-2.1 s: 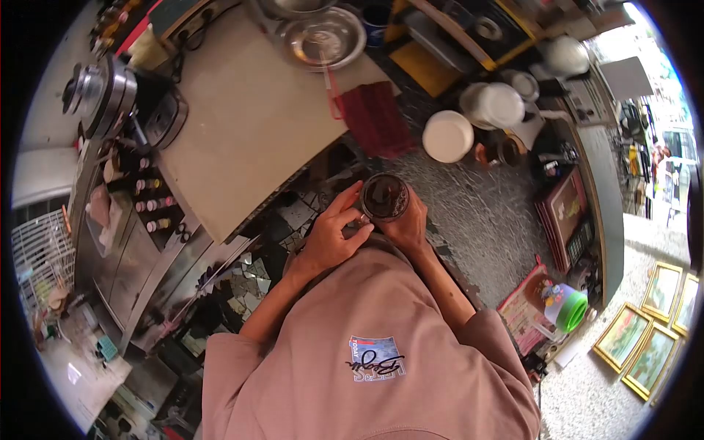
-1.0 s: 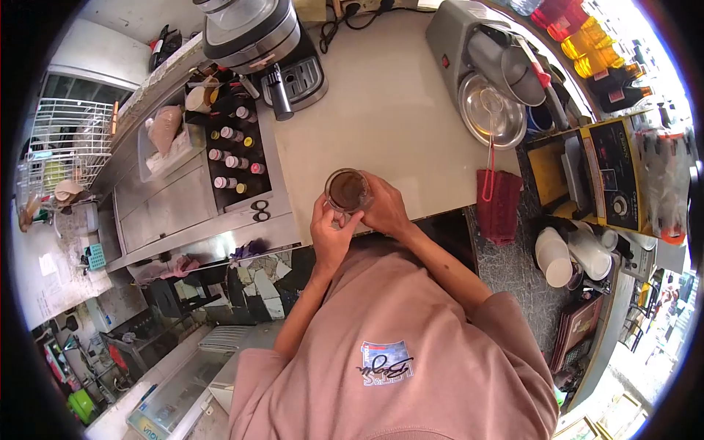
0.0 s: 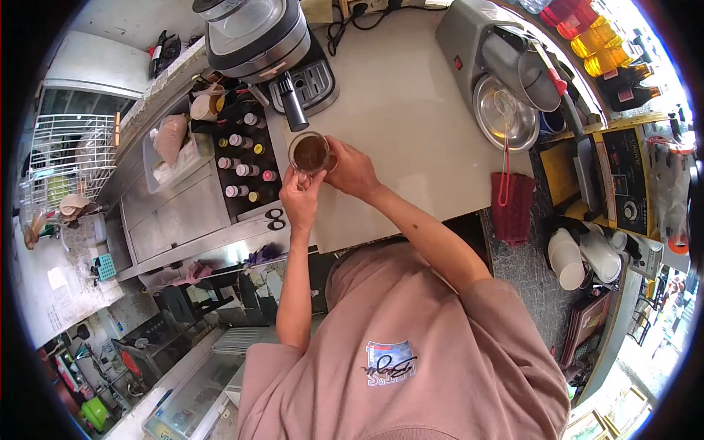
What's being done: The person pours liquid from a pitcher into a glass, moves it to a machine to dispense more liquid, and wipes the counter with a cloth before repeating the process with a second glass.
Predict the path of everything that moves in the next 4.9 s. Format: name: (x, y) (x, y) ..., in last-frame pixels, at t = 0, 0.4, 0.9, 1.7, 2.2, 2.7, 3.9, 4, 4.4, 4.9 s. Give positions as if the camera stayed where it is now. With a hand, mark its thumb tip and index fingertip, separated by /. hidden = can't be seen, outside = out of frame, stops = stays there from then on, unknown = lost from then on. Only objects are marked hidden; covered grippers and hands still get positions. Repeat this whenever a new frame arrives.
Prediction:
glass mug with handle: (311, 154) (303, 140) stops
glass mug with handle: hidden hidden hidden (597, 294) (585, 308) (546, 308) (325, 206) (320, 202) (311, 196) (314, 196)
left hand: (323, 172)/(311, 166) (311, 159)/(299, 163) (306, 177)/(287, 170) (514, 302)/(514, 296) (509, 303)/(511, 293) (504, 318)/(515, 270) (332, 225)/(315, 195) (328, 222)/(312, 193) (319, 218)/(307, 189) (316, 215)/(308, 187)
right hand: (317, 173)/(326, 140) (312, 158)/(320, 134) (367, 198)/(371, 165) (567, 275)/(584, 267) (549, 289)/(566, 279) (501, 293)/(526, 273) (328, 216)/(332, 179) (324, 213)/(330, 175) (317, 209)/(323, 170) (316, 208)/(328, 170)

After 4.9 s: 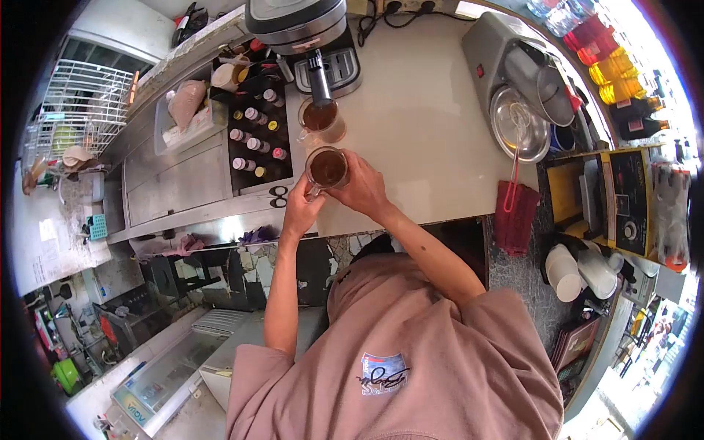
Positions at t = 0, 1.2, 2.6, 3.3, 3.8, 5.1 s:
glass mug with handle: (328, 169) (412, 224) hidden hidden hidden hidden
glass mug with handle: hidden hidden hidden (490, 416) (538, 358) (551, 344)
left hand: (323, 195)/(319, 166) (484, 266)/(482, 265) (518, 339)/(518, 336) (515, 362)/(517, 358) (530, 367)/(551, 350) (528, 339)/(531, 332)
right hand: (324, 187)/(342, 151) (500, 300)/(500, 294) (517, 414)/(515, 415) (478, 428)/(482, 413) (529, 360)/(524, 356) (508, 413)/(502, 408)

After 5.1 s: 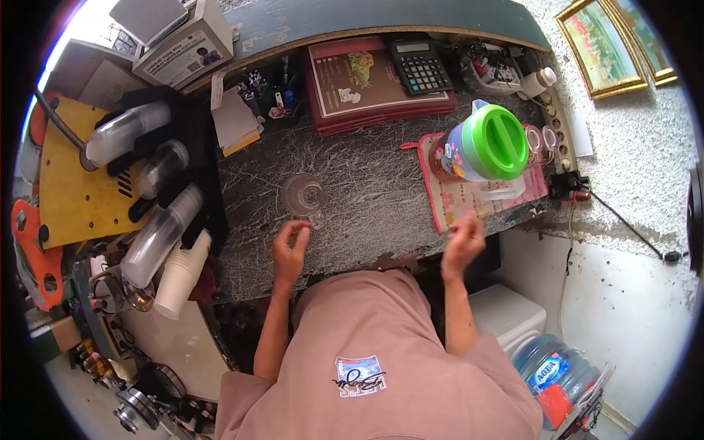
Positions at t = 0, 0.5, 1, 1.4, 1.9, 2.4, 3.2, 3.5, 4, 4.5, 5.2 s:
plastic pitcher with green lid: (482, 146) (482, 146) (480, 147) (442, 156) (384, 171) (371, 172) stops
left hand: (307, 232)/(304, 221) (320, 222)/(331, 229) (312, 219)/(318, 230) stops
right hand: (469, 214)/(459, 222) (528, 169)/(508, 170) (528, 165)/(512, 163) (496, 156)/(496, 176) (402, 168)/(427, 180) (377, 172)/(414, 182) (369, 174)/(397, 172) (360, 173)/(397, 179) (356, 175)/(390, 175) (354, 175)/(392, 173) (357, 176)/(396, 173)

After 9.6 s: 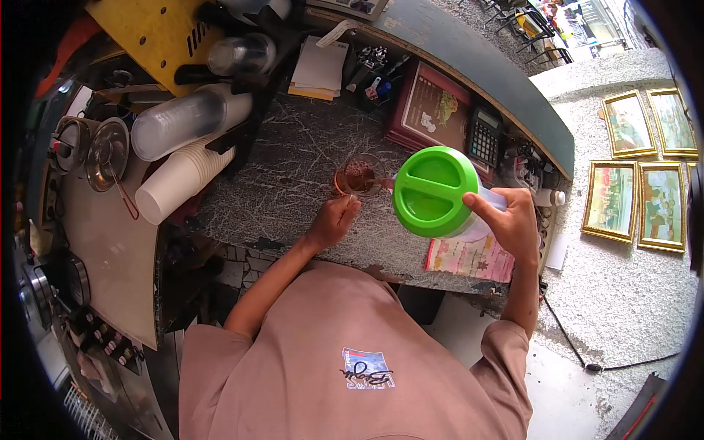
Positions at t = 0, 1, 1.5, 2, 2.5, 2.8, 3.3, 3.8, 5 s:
plastic pitcher with green lid: (442, 195) (440, 196) (439, 194) (439, 195) (439, 195) (438, 195) (433, 195) (455, 201) (501, 226)
right hand: (466, 198)/(475, 210) (463, 198)/(474, 213) (462, 198)/(471, 209) (461, 199)/(471, 209) (460, 198)/(470, 208) (459, 198)/(468, 208) (457, 197)/(464, 210) (505, 214)/(494, 224) (483, 250)/(489, 252)

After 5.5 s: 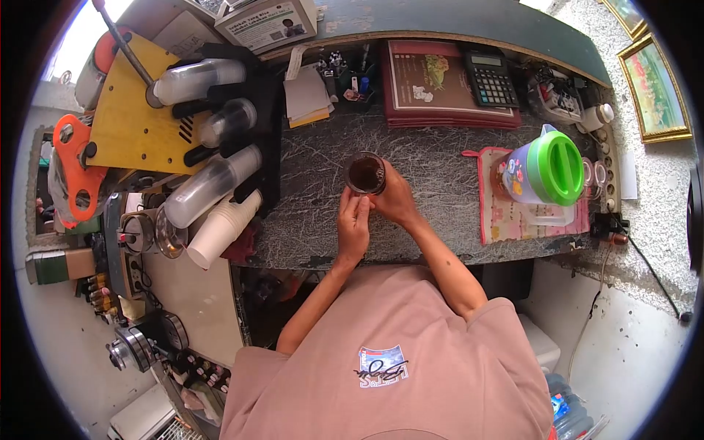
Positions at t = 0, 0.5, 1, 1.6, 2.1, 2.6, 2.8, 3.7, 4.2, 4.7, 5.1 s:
glass mug with handle: (365, 175) (307, 161) (283, 158) stops
glass mug with handle: (584, 174) (584, 174) (584, 174) (584, 174) (584, 174) (585, 178) (586, 216) (405, 205) (372, 181) stops
left hand: (365, 199)/(370, 206) (303, 183)/(313, 190) (277, 180)/(287, 181) (285, 199)/(287, 193) (346, 209)/(350, 209) (361, 217)/(363, 215) (360, 221)/(362, 219) (418, 232)/(385, 175) (388, 195)/(358, 159) (383, 204)/(347, 174) (375, 210)/(381, 209)
right hand: (361, 193)/(374, 158) (308, 180)/(322, 145) (288, 175)/(299, 142) (369, 202)/(372, 180) (565, 222)/(575, 223) (574, 170)/(597, 178) (576, 209)/(598, 220) (440, 199)/(416, 196) (475, 206)/(469, 199) (574, 204)/(567, 199) (575, 192)/(558, 205)

